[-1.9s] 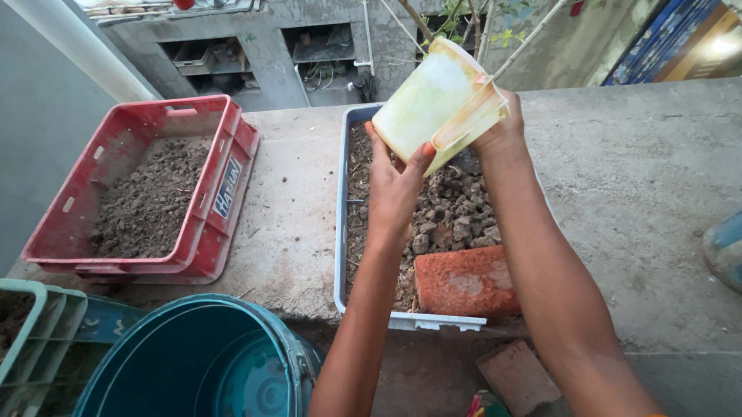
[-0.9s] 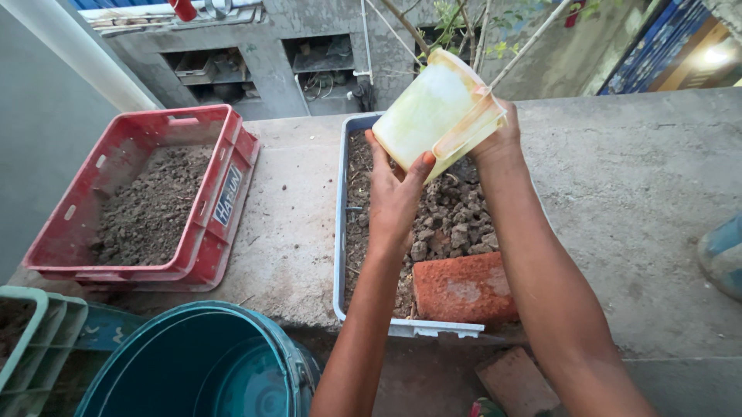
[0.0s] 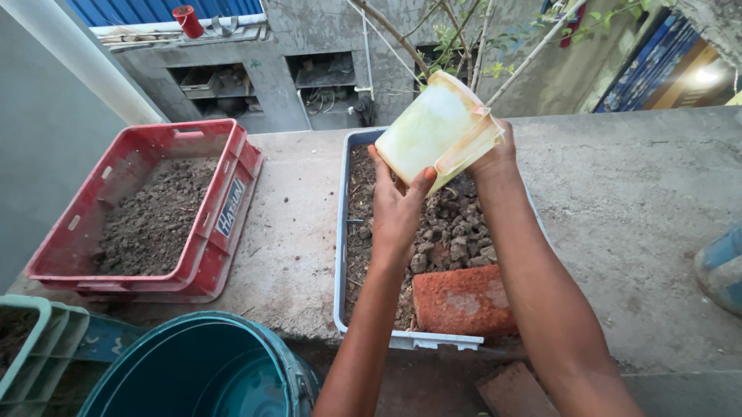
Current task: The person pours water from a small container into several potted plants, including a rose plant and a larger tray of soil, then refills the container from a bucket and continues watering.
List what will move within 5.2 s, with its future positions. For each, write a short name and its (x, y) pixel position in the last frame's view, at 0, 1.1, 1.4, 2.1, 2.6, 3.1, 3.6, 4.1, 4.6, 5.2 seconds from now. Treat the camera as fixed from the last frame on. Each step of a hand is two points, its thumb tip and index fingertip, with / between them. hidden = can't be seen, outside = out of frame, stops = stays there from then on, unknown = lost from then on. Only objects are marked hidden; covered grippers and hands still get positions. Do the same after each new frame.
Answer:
pale yellow plastic mug: (437, 133) (445, 128) (443, 127) (467, 92) (478, 65) (472, 67) stops
left hand: (435, 167)/(374, 147) (443, 164)/(375, 142) (443, 167)/(374, 141) (463, 145)/(386, 109) (487, 122)/(388, 82) (483, 120)/(384, 83) (479, 123)/(380, 85) stops
right hand: (480, 106)/(456, 97) (492, 104)/(461, 90) (489, 109)/(459, 88) (519, 50)/(490, 39) (543, 15)/(506, 3) (530, 21)/(490, 11) stops

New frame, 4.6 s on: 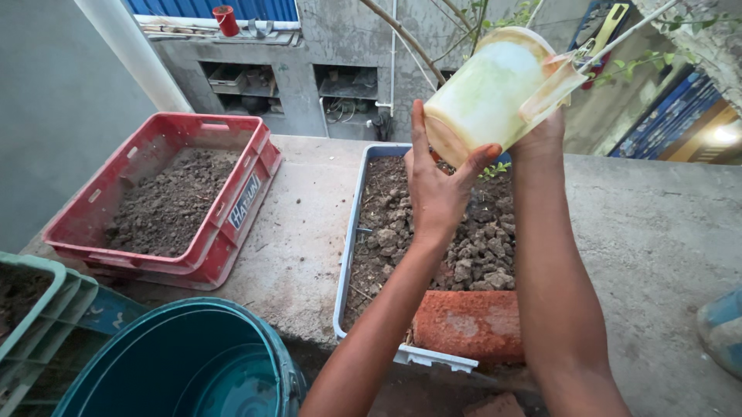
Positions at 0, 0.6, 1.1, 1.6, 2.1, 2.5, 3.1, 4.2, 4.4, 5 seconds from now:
left hand: (498, 151)/(409, 104) (501, 152)/(410, 104) (499, 151)/(409, 105) (502, 155)/(410, 105) (506, 156)/(414, 103) (507, 157)/(415, 104) (509, 154)/(414, 101) stops
right hand: (559, 62)/(520, 48) (558, 63)/(519, 47) (554, 64)/(516, 50) (553, 69)/(513, 54) (552, 71)/(514, 54) (556, 70)/(517, 54) (552, 70)/(517, 53) (549, 72)/(518, 53) stops

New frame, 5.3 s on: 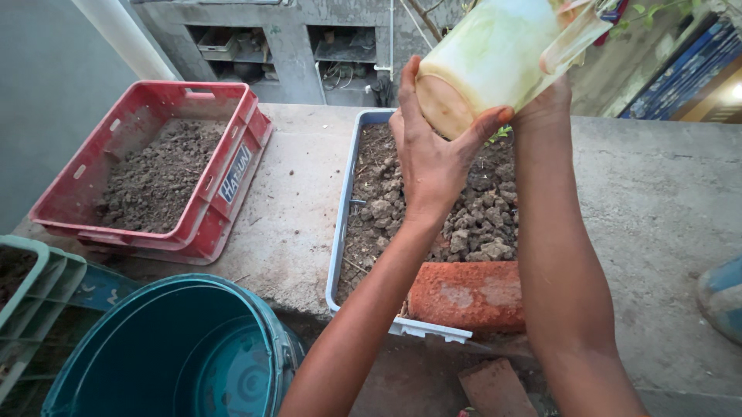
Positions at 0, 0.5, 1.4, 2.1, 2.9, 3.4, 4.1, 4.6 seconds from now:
left hand: (512, 116)/(404, 58) (515, 115)/(405, 55) (514, 113)/(405, 54) (513, 114)/(406, 53) (516, 114)/(406, 54) (519, 111)/(411, 48) (517, 111)/(409, 45) (521, 104)/(409, 39)

